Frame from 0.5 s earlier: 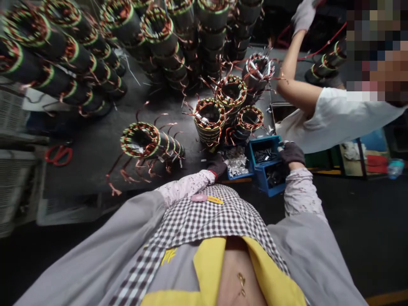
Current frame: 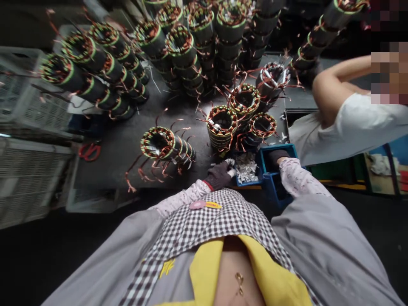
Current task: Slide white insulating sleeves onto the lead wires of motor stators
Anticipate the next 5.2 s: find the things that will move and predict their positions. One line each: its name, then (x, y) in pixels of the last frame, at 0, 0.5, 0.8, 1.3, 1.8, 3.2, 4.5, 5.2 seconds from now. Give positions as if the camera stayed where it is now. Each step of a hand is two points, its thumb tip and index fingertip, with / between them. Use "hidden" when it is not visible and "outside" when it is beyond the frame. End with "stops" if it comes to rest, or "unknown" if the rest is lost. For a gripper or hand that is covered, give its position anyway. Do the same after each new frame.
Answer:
bunch of thin dark insulating sleeves: hidden hidden hidden (220, 166) (174, 163) (182, 154) (181, 150) (198, 159)
left hand: (233, 172)/(234, 165) (222, 170)/(224, 164) (228, 174)/(230, 170) (218, 159)/(228, 155) (180, 164)/(192, 159) (157, 143)/(159, 139) stops

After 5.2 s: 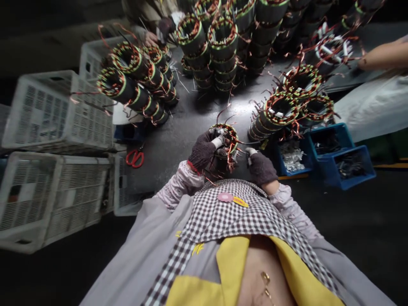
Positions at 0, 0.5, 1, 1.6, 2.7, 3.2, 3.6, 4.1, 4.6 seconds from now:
bunch of thin dark insulating sleeves: (246, 151) (246, 151) (244, 153) (245, 154) (250, 158) (248, 147) (250, 159) (248, 159) (253, 153)
left hand: (231, 136)/(226, 135) (230, 136)/(226, 137) (229, 136)/(226, 136) (233, 145)/(224, 143) (238, 144)/(228, 141) (253, 154)/(240, 147) (238, 139)/(231, 134) (236, 139)/(228, 138) (247, 148)/(235, 141)
right hand: (249, 161)/(244, 153) (247, 159)/(243, 153) (244, 155)/(240, 151) (242, 154)/(240, 150) (240, 152)/(238, 153) (253, 149)/(250, 145) (241, 160)/(240, 159) (238, 160)/(237, 158) (249, 152)/(247, 146)

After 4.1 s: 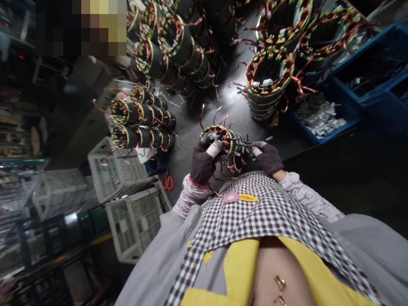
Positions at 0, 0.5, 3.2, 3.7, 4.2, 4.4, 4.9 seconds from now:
copper-wound motor stator: (217, 142) (219, 140) (214, 141) (213, 142) (219, 141) (221, 140) (223, 136)
thin dark insulating sleeve: hidden hidden hidden hidden outside (270, 121) (245, 131)
left hand: (224, 138)/(220, 137) (238, 144)/(225, 139) (219, 133)/(211, 131) (215, 134)/(208, 132) unknown
right hand: (250, 148)/(248, 147) (249, 142)/(246, 135) outside unknown

